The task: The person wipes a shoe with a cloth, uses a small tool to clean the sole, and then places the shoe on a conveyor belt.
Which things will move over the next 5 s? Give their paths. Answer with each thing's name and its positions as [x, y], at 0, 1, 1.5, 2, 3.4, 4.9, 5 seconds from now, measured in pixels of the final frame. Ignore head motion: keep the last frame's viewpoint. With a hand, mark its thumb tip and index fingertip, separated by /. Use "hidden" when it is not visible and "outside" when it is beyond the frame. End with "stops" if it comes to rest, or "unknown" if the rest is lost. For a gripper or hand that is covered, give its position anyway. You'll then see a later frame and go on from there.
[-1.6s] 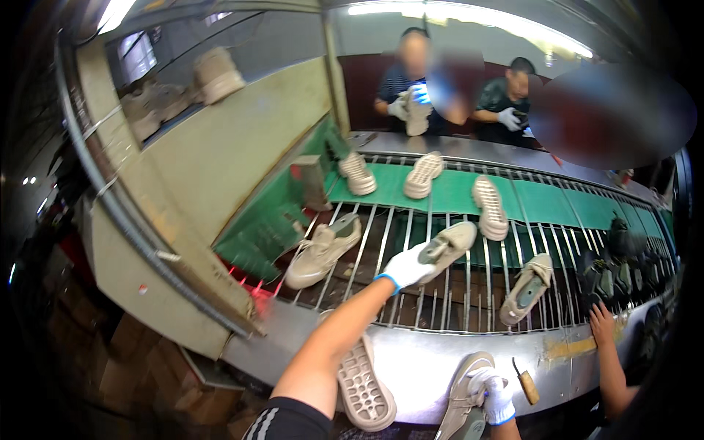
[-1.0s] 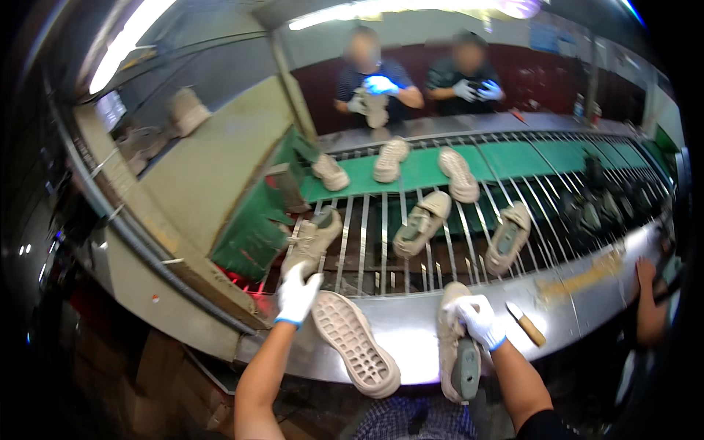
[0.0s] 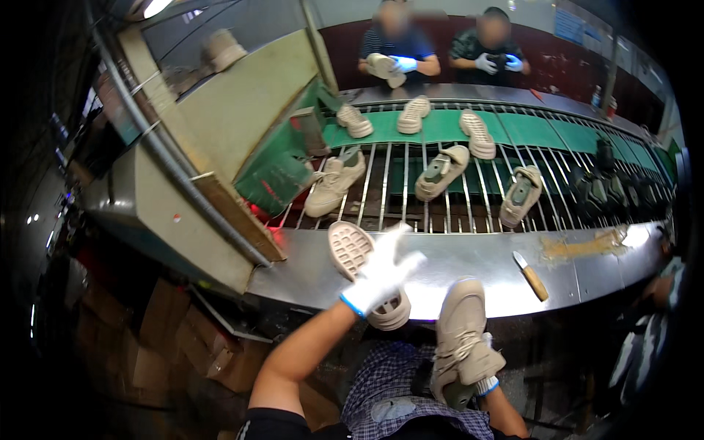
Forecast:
beige sneaker upper on green last: [462, 339] [453, 372] [454, 369] [456, 369] [475, 368] [401, 357] [402, 356]
beige waffle-pattern sole: [363, 269] [452, 315] [465, 316] [477, 315] [453, 337] [429, 321] [439, 350]
left hand: [410, 259]/[394, 229] [442, 317]/[451, 302] [442, 324]/[452, 308] [451, 320]/[465, 307] [443, 357]/[456, 323] [403, 330]/[409, 296] [403, 328]/[407, 296]
right hand: [482, 334]/[449, 336] [468, 363]/[437, 365] [467, 363]/[435, 362] [466, 360]/[436, 358] [502, 352]/[459, 344] [435, 338]/[435, 311] [434, 324]/[435, 301]

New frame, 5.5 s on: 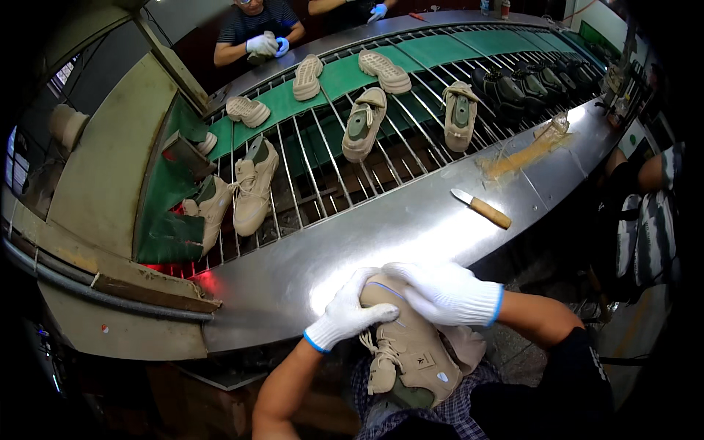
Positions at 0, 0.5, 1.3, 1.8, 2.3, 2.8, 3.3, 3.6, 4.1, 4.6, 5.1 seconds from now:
beige sneaker upper on green last: [409, 346] [409, 352] [413, 359] [411, 348] [406, 365] [417, 365] [434, 372] [376, 363] [420, 360] [386, 362] [389, 352]
beige waffle-pattern sole: [456, 330] [445, 329] [430, 318] [448, 323] [437, 326] [431, 317] [455, 367] [437, 355] [437, 379] [448, 353] [428, 388]
left hand: [398, 312]/[382, 272] [407, 276]/[401, 276] [402, 272]/[393, 280] [350, 258]/[378, 248] [361, 291]/[358, 263] [350, 327]/[372, 314] [418, 377]/[412, 329] [373, 380]/[371, 328] [423, 334]/[415, 322] [365, 337]/[373, 331] [373, 306]/[384, 311]
right hand: [407, 295]/[396, 266] [437, 313]/[429, 274] [443, 346]/[422, 311] [406, 335]/[395, 260] [425, 343]/[414, 287] [569, 325]/[507, 310] [403, 358]/[384, 312] [459, 345]/[448, 319] [444, 401]/[456, 374] [461, 377]/[469, 365] [440, 398]/[430, 383]

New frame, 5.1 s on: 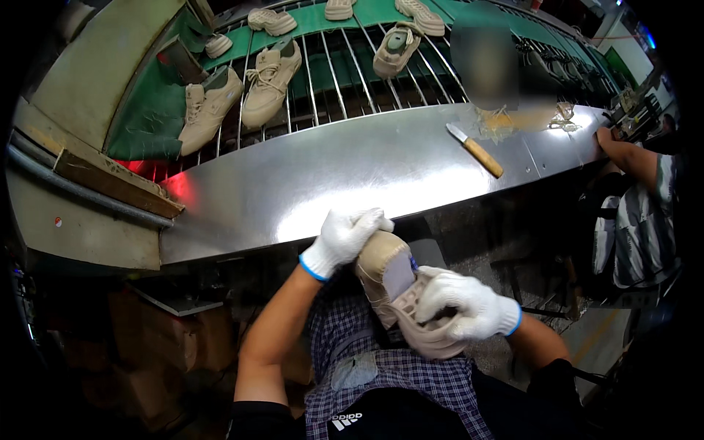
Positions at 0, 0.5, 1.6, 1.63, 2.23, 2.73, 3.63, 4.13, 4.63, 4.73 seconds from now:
beige sneaker upper on green last: [385, 273] [404, 252] [425, 260] [424, 261] [411, 272] [379, 325] [425, 120] [393, 117] [305, 153] [300, 170]
beige waffle-pattern sole: [429, 317] [429, 306] [459, 299] [457, 300] [428, 314] [398, 380] [453, 82] [421, 74] [334, 111] [330, 137]
left hand: [377, 216]/[385, 226] [419, 325]/[397, 285] [438, 322]/[412, 272] [439, 322]/[411, 272] [387, 318]/[371, 244] [368, 286]/[378, 307] [439, 173]/[382, 88] [387, 108]/[342, 59] [263, 117]/[247, 110] [250, 135]/[239, 130]
right hand: [443, 329]/[429, 313] [423, 333]/[434, 274] [450, 290]/[462, 263] [449, 291]/[462, 264] [429, 312]/[438, 286] [403, 375]/[404, 320] [467, 67]/[443, 48] [406, 41]/[399, 34] [343, 109]/[346, 79] [397, 134]/[390, 104]

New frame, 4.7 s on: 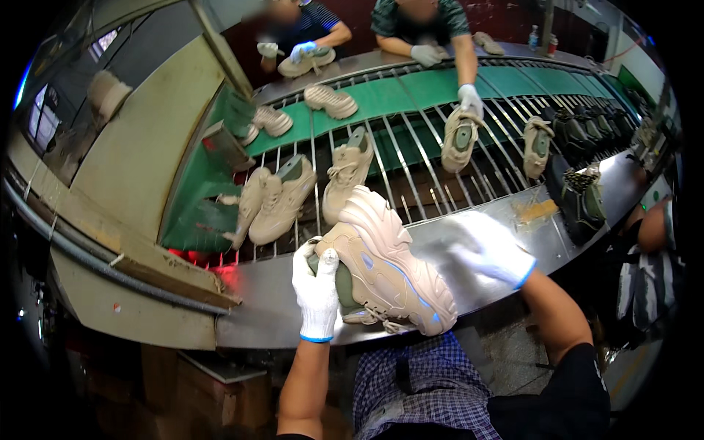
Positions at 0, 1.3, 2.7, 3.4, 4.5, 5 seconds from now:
beige sneaker upper on green last: [376, 282] [417, 291] [382, 270] [411, 281] [395, 284] [388, 284]
beige waffle-pattern sole: [401, 253] [429, 270] [381, 230] [426, 250] [378, 259] [367, 263]
small wooden-handled knife: [509, 251] [416, 339] [456, 256] [497, 255] [452, 284] [450, 282]
left hand: [332, 251]/[318, 241] [396, 305]/[401, 261] [374, 302]/[323, 271] [460, 317]/[471, 289] [437, 284]/[435, 226] [435, 281]/[431, 232]
right hand: [457, 248]/[450, 219] [395, 318]/[393, 325] [434, 280]/[450, 239] [477, 259]/[486, 238] [442, 289]/[444, 281] [439, 283]/[455, 276]

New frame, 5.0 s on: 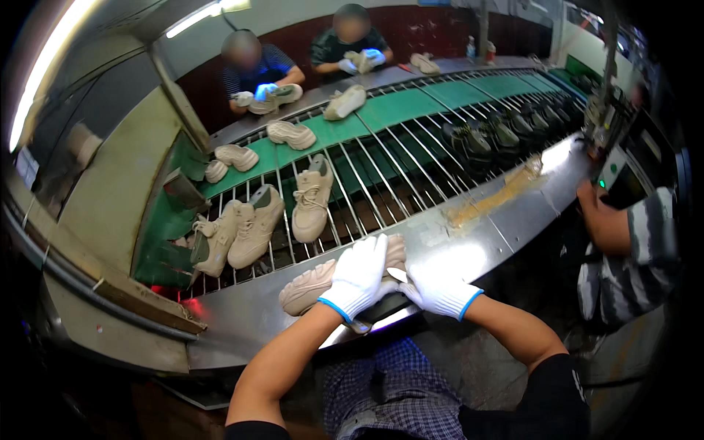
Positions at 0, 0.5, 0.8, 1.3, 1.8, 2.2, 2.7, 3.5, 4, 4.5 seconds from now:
beige sneaker upper on green last: [352, 293] [353, 292] [357, 287] [361, 292] [352, 295] [352, 302] [345, 305] [333, 371] [335, 366] [402, 209]
beige waffle-pattern sole: [330, 275] [350, 260] [359, 259] [365, 258] [362, 264] [362, 264] [336, 276] [365, 356] [369, 348] [430, 223]
small wooden-handled knife: [409, 282] [400, 305] [369, 294] [379, 288] [367, 296] [366, 294] [441, 250] stops
left hand: [395, 284]/[383, 239] [320, 284]/[314, 254] [346, 296]/[343, 253] [355, 300]/[341, 264] [346, 298]/[339, 266] [333, 291]/[337, 268] [286, 307]/[271, 283] [315, 290]/[326, 291] [306, 284]/[318, 289] [287, 279]/[286, 271]
right hand: [400, 286]/[416, 278] [386, 317]/[390, 300] [360, 303]/[376, 293] [374, 293]/[390, 285] [362, 305]/[378, 299] [367, 302]/[385, 294] [407, 249]/[414, 226] [351, 356]/[362, 338] [363, 370]/[361, 353] [435, 216]/[404, 229]

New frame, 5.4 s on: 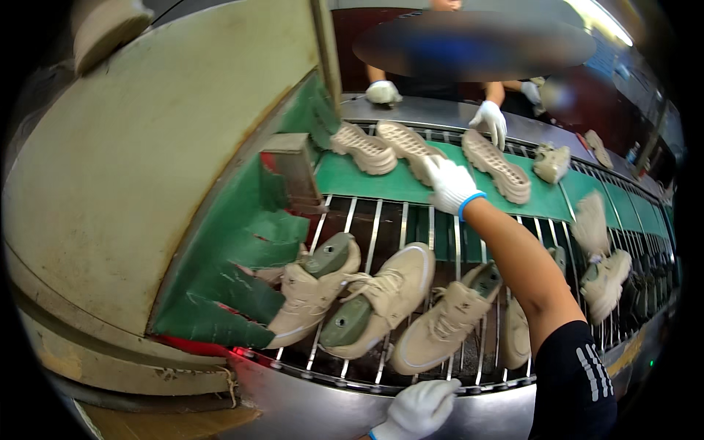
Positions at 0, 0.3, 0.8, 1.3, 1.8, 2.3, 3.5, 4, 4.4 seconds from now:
beige waffle-pattern sole: [411, 150] [430, 156] [517, 381] [467, 433] outside outside [396, 405] outside outside
beige sneaker upper on green last: [517, 330] [517, 330] [517, 330] [517, 330] [547, 309] hidden outside outside outside
left hand: [450, 396]/[456, 383] [447, 384]/[449, 369] [420, 364]/[421, 344] outside/[435, 421] outside outside [412, 373]/[417, 349] outside outside
right hand: [434, 194]/[428, 160] [446, 187]/[435, 167] outside [499, 352]/[503, 329] [521, 332]/[523, 312] outside outside outside outside

